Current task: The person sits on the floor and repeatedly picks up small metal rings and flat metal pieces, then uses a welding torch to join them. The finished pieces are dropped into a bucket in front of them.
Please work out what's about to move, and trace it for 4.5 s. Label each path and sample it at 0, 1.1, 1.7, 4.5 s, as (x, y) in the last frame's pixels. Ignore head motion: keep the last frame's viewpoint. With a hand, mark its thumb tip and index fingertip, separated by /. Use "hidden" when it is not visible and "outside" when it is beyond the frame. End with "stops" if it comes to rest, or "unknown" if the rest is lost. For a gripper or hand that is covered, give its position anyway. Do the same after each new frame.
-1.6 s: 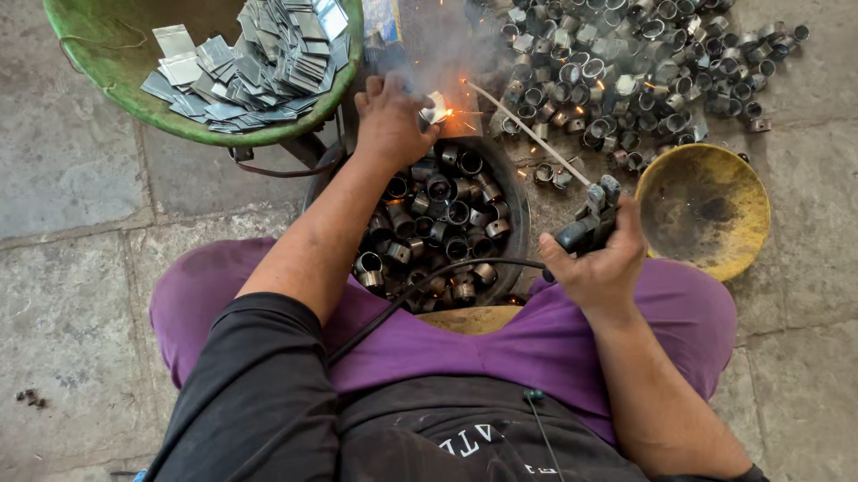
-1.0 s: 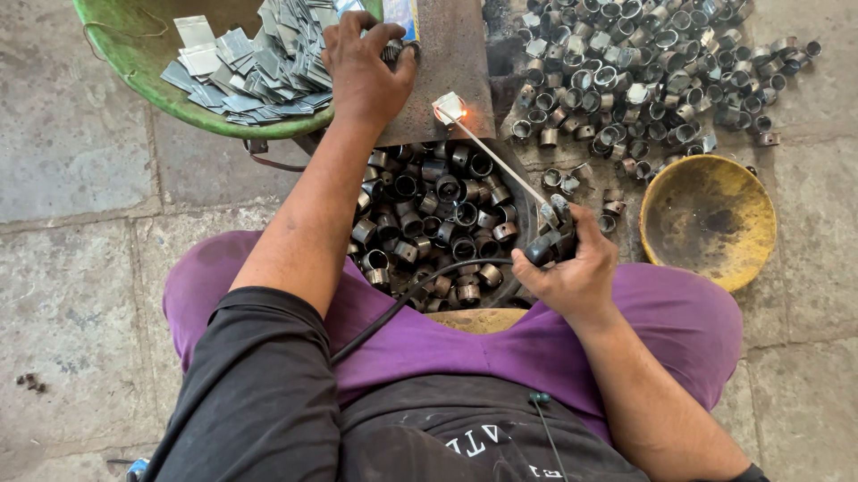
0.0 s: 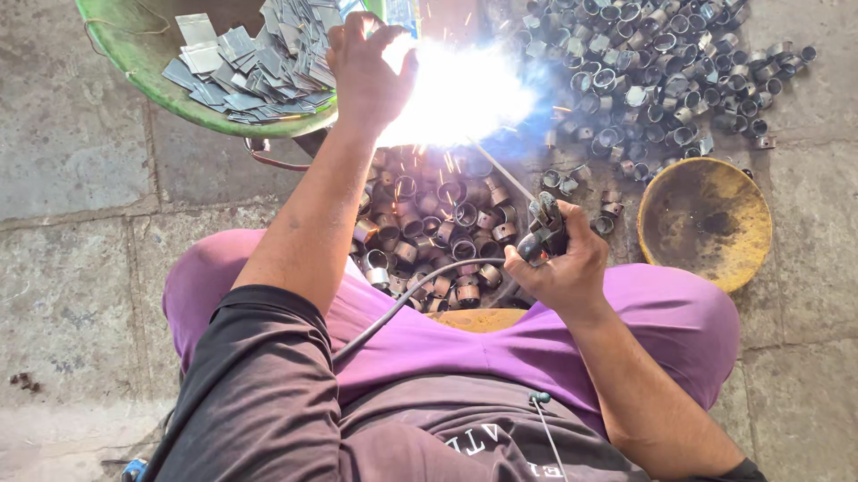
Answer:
welding electrode holder: (542, 232) (577, 230) (683, 218) (595, 222)
left hand: (413, 55)/(402, 35) (411, 66)/(404, 43) (443, 135)/(459, 68) unknown
right hand: (510, 249)/(544, 212) (535, 242)/(574, 210) (728, 199)/(701, 194) (609, 207)/(605, 207)

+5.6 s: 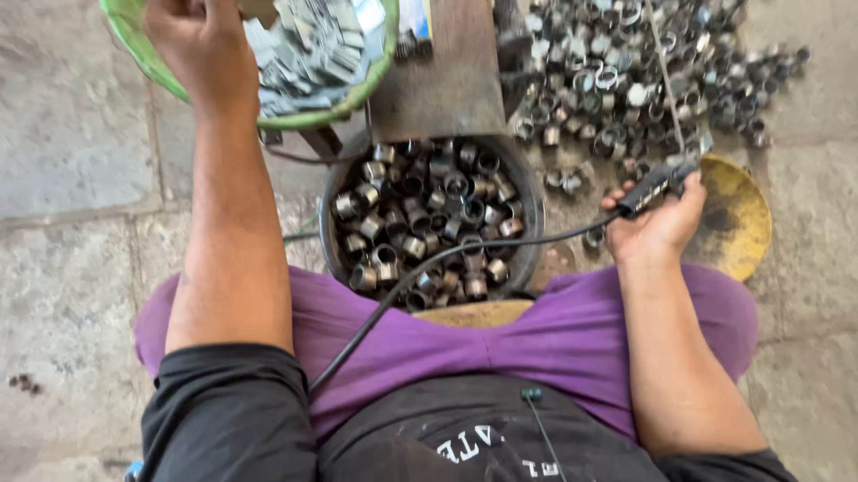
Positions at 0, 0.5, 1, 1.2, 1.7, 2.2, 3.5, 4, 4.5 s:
welding electrode holder: (657, 186) (705, 179) (699, 165) (696, 168) (697, 167) (684, 166) (686, 157) (714, 176) (687, 162)
left hand: outside (386, 232)/(380, 222) (371, 247)/(367, 244) (375, 251)/(369, 245) (363, 256)/(361, 251) (374, 266)/(383, 251) (379, 250)/(365, 243) (429, 193)/(416, 162) (377, 257)/(377, 247)
right hand: (702, 177)/(657, 170) (780, 179)/(698, 171) (705, 176)/(685, 176) (703, 174)/(682, 174) (710, 179)/(686, 174) (693, 175)/(670, 170) (762, 157)/(677, 151) (785, 179)/(706, 163) (753, 158)/(675, 155)

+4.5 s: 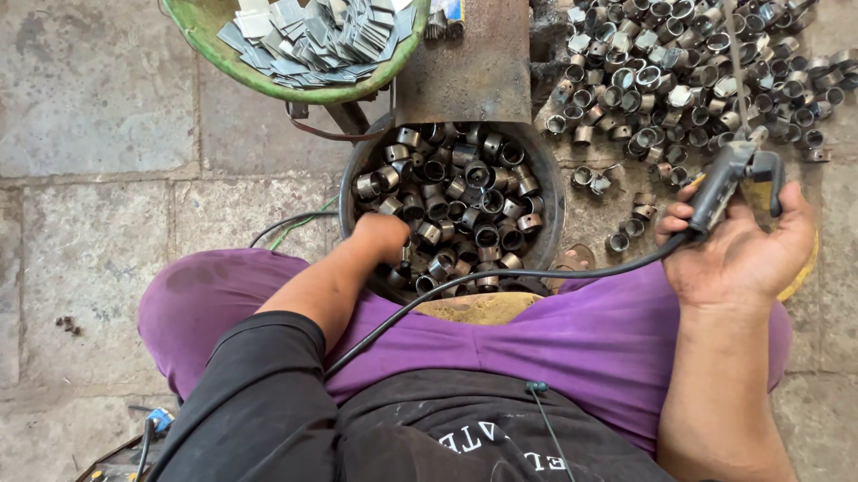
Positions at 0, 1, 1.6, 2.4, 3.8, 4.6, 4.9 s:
welding electrode holder: (724, 183) (726, 206) (658, 192) (672, 203) (628, 196) (609, 215) (601, 216)
left hand: (390, 256)/(390, 246) (473, 129)/(485, 104) (478, 125)/(483, 118) (313, 81)/(311, 60) (455, 125)/(444, 96) (463, 122)/(460, 106) (462, 121)/(459, 110)
right hand: (802, 185)/(711, 173) (717, 210)/(706, 200) (641, 179)/(657, 181) (658, 185)/(677, 184) (577, 201)/(636, 176) (563, 234)/(616, 194) (558, 238)/(605, 199)

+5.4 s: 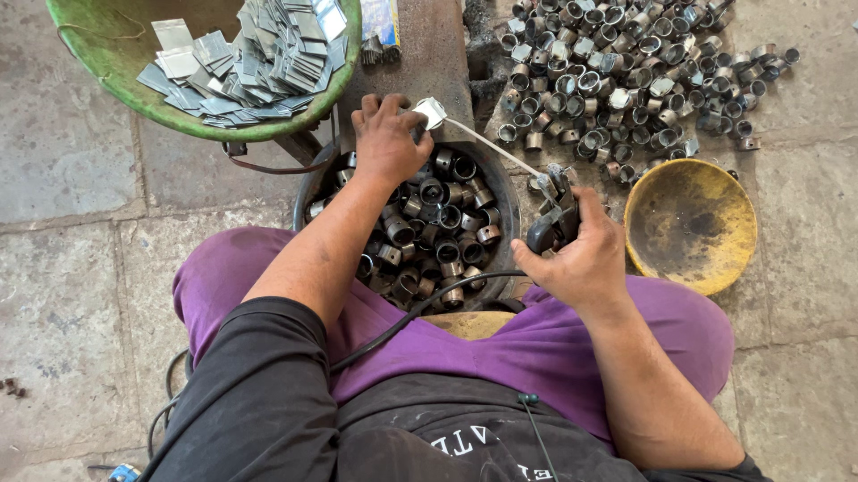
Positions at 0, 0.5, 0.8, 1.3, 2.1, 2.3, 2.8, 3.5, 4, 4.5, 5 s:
welding electrode holder: (554, 217) (552, 216) (555, 213) (555, 215) (521, 221) (520, 220) (560, 217) (558, 214) (561, 213) (557, 214) (553, 211)
left hand: (426, 137)/(422, 125) (426, 147)/(418, 117) (420, 146)/(404, 113) (421, 129)/(417, 103) (378, 79)/(377, 57) (380, 79)/(378, 57) (380, 78)/(378, 58) (384, 84)/(379, 61) (380, 78)/(376, 52) (386, 82)/(379, 60) (381, 85)/(380, 65)
right hand: (518, 241)/(559, 196) (519, 240)/(553, 207) (520, 239)/(554, 203) (514, 230)/(555, 185) (484, 233)/(517, 196) (486, 234)/(516, 199) (519, 230)/(559, 189) (518, 229)/(557, 189) (526, 229)/(561, 182) (518, 230)/(558, 190) (516, 228)/(547, 196)

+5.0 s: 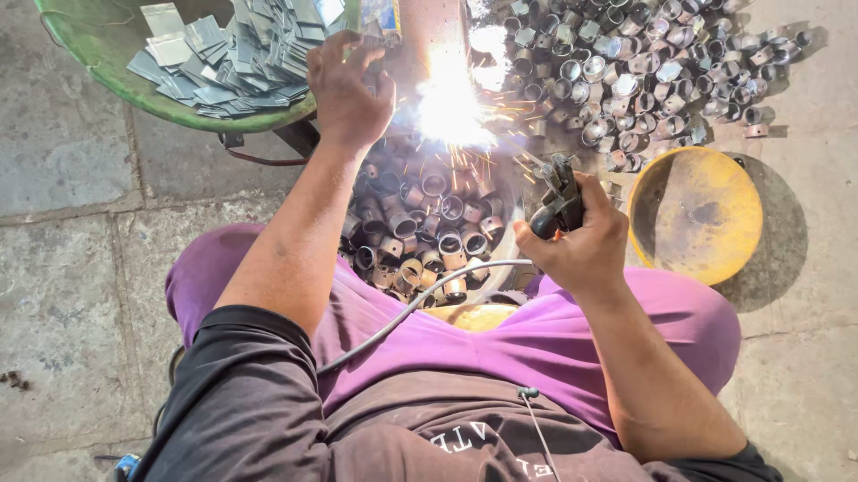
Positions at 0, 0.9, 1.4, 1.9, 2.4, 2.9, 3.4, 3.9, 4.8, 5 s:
welding electrode holder: (558, 204) (573, 196) (636, 185) (670, 185) (712, 185) (716, 187) (706, 182) (677, 184) (651, 177) (639, 176)
small metal ring: (434, 103) (434, 103) (434, 103) (451, 108) (506, 160) (653, 73) (653, 73) (653, 73) hidden hidden
square metal plate: (434, 101) (434, 101) (434, 101) (453, 104) (515, 155) (670, 72) (670, 72) (670, 72) hidden hidden
left hand: (381, 77)/(379, 55) (385, 82)/(383, 58) (393, 86)/(394, 50) (451, 134)/(458, 52) (511, 178)/(530, 119) (415, 233)/(413, 222) (449, 114)/(447, 99) (388, 67)/(380, 53) (278, 60)/(254, 31) (399, 86)/(389, 74)
right hand: (520, 222)/(552, 189) (533, 212)/(571, 174) (583, 184)/(630, 165) (658, 161)/(682, 156) (725, 157)/(732, 158) (745, 155)/(731, 159) (721, 152)/(716, 153) (700, 151)/(693, 152) (647, 154)/(663, 147) (631, 154)/(650, 144)

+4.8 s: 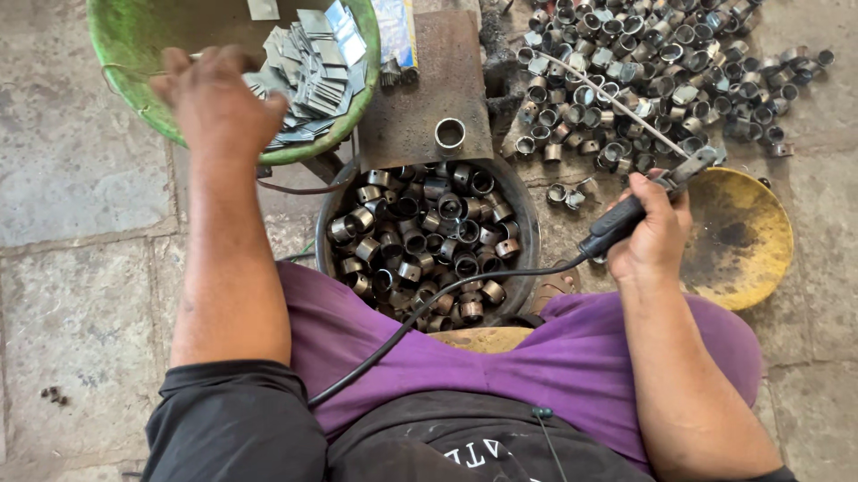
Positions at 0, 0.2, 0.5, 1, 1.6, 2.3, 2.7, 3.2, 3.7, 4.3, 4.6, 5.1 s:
welding electrode holder: (643, 204) (632, 202) (630, 205) (617, 209) (581, 228) (573, 236) (571, 236) (571, 236) (590, 225) (538, 235) stops
square metal plate: hidden (405, 96) (442, 131) (441, 133) (440, 132) (442, 133) (442, 132) (443, 131) (444, 130) (445, 129) hidden hidden
left hand: (289, 102)/(267, 77) (399, 122)/(390, 111) (438, 152)/(429, 132) (437, 156)/(426, 120) (437, 155)/(431, 140) (439, 154)/(428, 142) (438, 161)/(431, 142) (420, 143)/(421, 128) (446, 157)/(431, 137) (377, 73)/(365, 55) (375, 72)/(362, 53) (370, 71)/(360, 45)
right hand: (638, 181)/(655, 174) (622, 182)/(641, 172) (611, 192)/(634, 177) (582, 204)/(613, 186) (543, 233)/(573, 212) (533, 246)/(564, 218) (531, 247)/(560, 216) (534, 246)/(566, 234) (548, 230)/(582, 215) (501, 245)/(529, 217) (500, 243)/(530, 227) (508, 241)/(538, 218)

